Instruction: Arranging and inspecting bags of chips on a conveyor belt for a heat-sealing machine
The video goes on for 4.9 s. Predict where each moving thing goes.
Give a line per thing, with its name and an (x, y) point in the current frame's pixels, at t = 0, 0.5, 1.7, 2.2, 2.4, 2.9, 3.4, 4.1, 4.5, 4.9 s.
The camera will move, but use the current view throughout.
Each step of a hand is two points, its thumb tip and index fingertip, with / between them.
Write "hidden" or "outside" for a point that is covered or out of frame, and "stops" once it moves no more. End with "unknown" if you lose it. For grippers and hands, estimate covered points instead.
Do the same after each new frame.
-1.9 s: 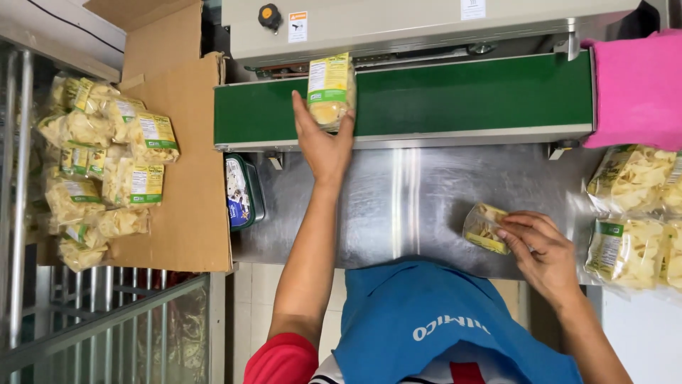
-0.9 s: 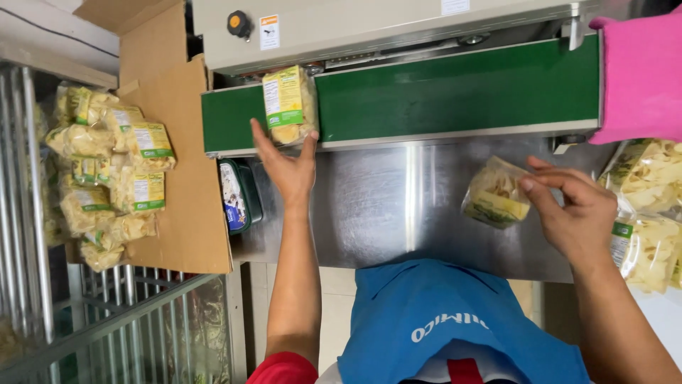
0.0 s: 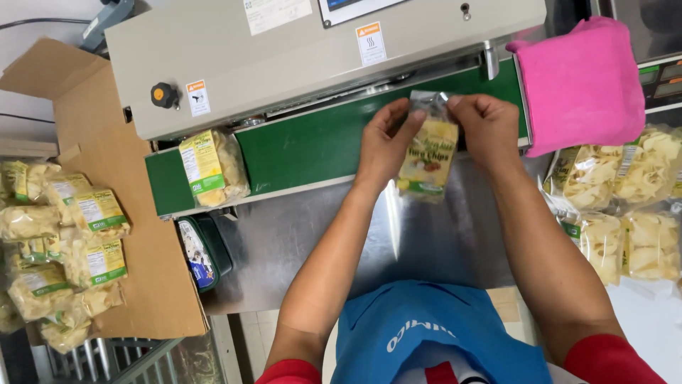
bag of taro chips: (428, 149) (423, 124) (411, 116) (379, 113) (379, 113) (379, 113) (379, 113) (379, 113) (379, 113) (317, 129)
bag of taro chips: (593, 245) (593, 245) (593, 245) (593, 245) (591, 237) (557, 243) (443, 274) (415, 249) (426, 255) (455, 237)
left hand: (425, 114)/(414, 103) (430, 101)/(413, 85) (387, 97)/(379, 87) (362, 196)/(358, 176) (380, 229)/(379, 206) (413, 268)/(411, 237) (422, 308)/(431, 241) (405, 264)/(402, 260) (412, 277)/(404, 276) (332, 178)/(263, 157)
right hand: (450, 101)/(447, 107) (449, 73)/(443, 83) (420, 78)/(410, 76) (564, 201)/(573, 191) (571, 254)/(610, 255) (530, 277)/(574, 251) (447, 298)/(440, 261) (421, 265)/(417, 264) (432, 264)/(430, 265) (481, 239)/(483, 244)

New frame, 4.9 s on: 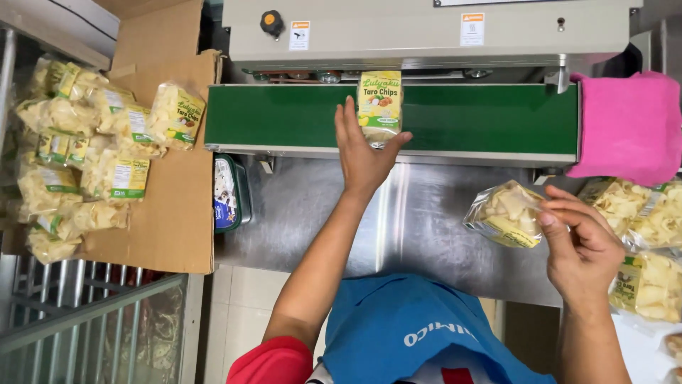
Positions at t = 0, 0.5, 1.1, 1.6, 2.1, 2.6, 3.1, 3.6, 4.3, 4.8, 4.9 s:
bag of taro chips: (379, 106) (362, 101) (344, 104) (325, 108) (311, 113) (273, 111) stops
bag of taro chips: (508, 214) (515, 212) (507, 160) (489, 124) (478, 117) (477, 116) (473, 111) (435, 102) stops
bag of taro chips: (615, 205) (615, 205) (615, 205) (615, 205) (615, 205) (615, 205) (615, 205) (617, 200) (479, 234) (447, 232) (444, 229)
left hand: (408, 133)/(347, 99) (387, 119)/(334, 88) (374, 118)/(321, 89) (360, 115)/(306, 90) (359, 118)/(308, 91) (480, 138)/(458, 98) (486, 135)/(453, 104) (434, 180)/(423, 153) (458, 265)/(472, 214) (440, 267)/(439, 204) (438, 264)/(437, 203)
right hand: (543, 211)/(545, 216) (561, 195)/(559, 196) (551, 123)/(546, 126) (532, 81)/(533, 95) (521, 72)/(526, 84) (517, 68)/(515, 76) (510, 82)/(499, 78) (601, 184)/(641, 190) (486, 267)/(493, 240) (463, 249)/(460, 241) (459, 242)/(454, 237)

